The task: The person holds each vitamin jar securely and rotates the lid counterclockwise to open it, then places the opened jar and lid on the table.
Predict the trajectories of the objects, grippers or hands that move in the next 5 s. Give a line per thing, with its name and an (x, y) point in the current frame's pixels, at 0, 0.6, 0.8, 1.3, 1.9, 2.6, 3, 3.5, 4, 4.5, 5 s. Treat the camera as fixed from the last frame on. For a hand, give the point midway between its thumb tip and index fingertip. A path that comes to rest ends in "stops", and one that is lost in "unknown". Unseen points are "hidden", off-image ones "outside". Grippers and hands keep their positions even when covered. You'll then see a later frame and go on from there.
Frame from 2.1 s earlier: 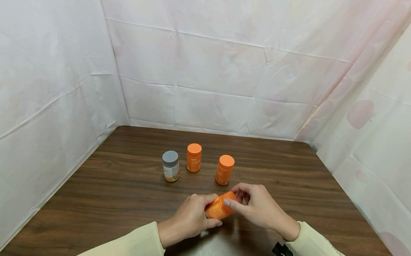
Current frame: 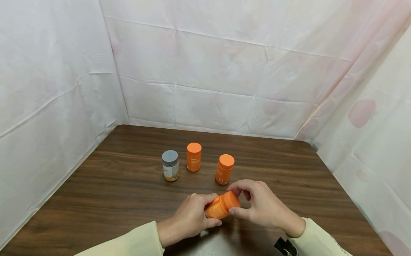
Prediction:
orange vitamin jar: (217, 208) (217, 207) (217, 206) (217, 205) (214, 204) (210, 202) (210, 201) (207, 199) (202, 197) (200, 195) (198, 194)
orange jar lid with white liner: (232, 201) (236, 199) (237, 198) (241, 198) (246, 194) (254, 189) (258, 189) (263, 187) (264, 183) stops
left hand: (222, 216) (222, 216) (221, 215) (220, 214) (217, 211) (213, 208) (212, 206) (209, 206) (205, 204) (203, 201) (202, 200)
right hand: (228, 205) (234, 203) (236, 203) (241, 201) (243, 196) (253, 192) (256, 192) (263, 189) (265, 184) stops

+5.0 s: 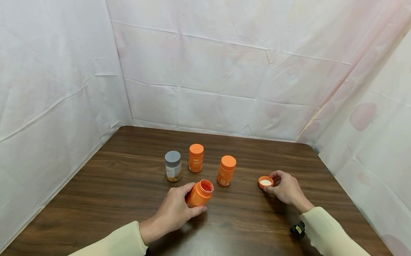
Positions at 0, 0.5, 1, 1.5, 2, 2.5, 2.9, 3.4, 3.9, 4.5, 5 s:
orange vitamin jar: (200, 194) (196, 192) (183, 185) (172, 180) (162, 171) (153, 161) (150, 154) (152, 151) (154, 155) stops
left hand: (204, 200) (198, 197) (186, 189) (174, 183) (163, 174) (154, 164) (150, 157) (152, 153) (153, 156) (150, 157) (145, 147)
right hand: (267, 186) (268, 185) (267, 180) (261, 185) (261, 188) (260, 191) (256, 194) (254, 198) stops

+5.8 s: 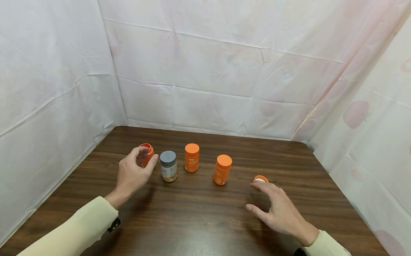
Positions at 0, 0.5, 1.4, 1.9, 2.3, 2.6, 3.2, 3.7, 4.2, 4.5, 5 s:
vitamin jar with gray lid and white label: (169, 166) (169, 166) (169, 165) (169, 166) (169, 166) (168, 167) (176, 172) (183, 178) (188, 182) (191, 186) (196, 192)
left hand: (150, 154) (160, 161) (169, 168) (170, 168) (170, 168) (169, 168) (178, 174) (186, 182) (192, 188) (195, 192) (200, 198)
right hand: (248, 196) (246, 199) (240, 205) (237, 208) (237, 209) (237, 209) (237, 208) (237, 206) (236, 205) (235, 205) (233, 205)

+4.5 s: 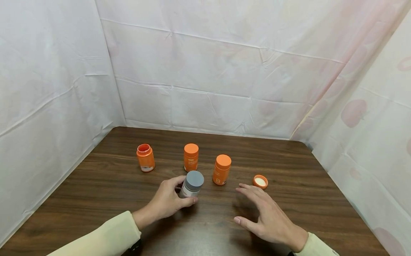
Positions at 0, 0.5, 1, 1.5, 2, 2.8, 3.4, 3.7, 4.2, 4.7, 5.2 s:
vitamin jar with gray lid and white label: (191, 186) (196, 192) (201, 197) (205, 200) (210, 203) stops
left hand: (195, 192) (200, 199) (205, 205) (208, 210) (210, 213) stops
right hand: (235, 205) (232, 205) (231, 205) (227, 205) (222, 205) (217, 202) stops

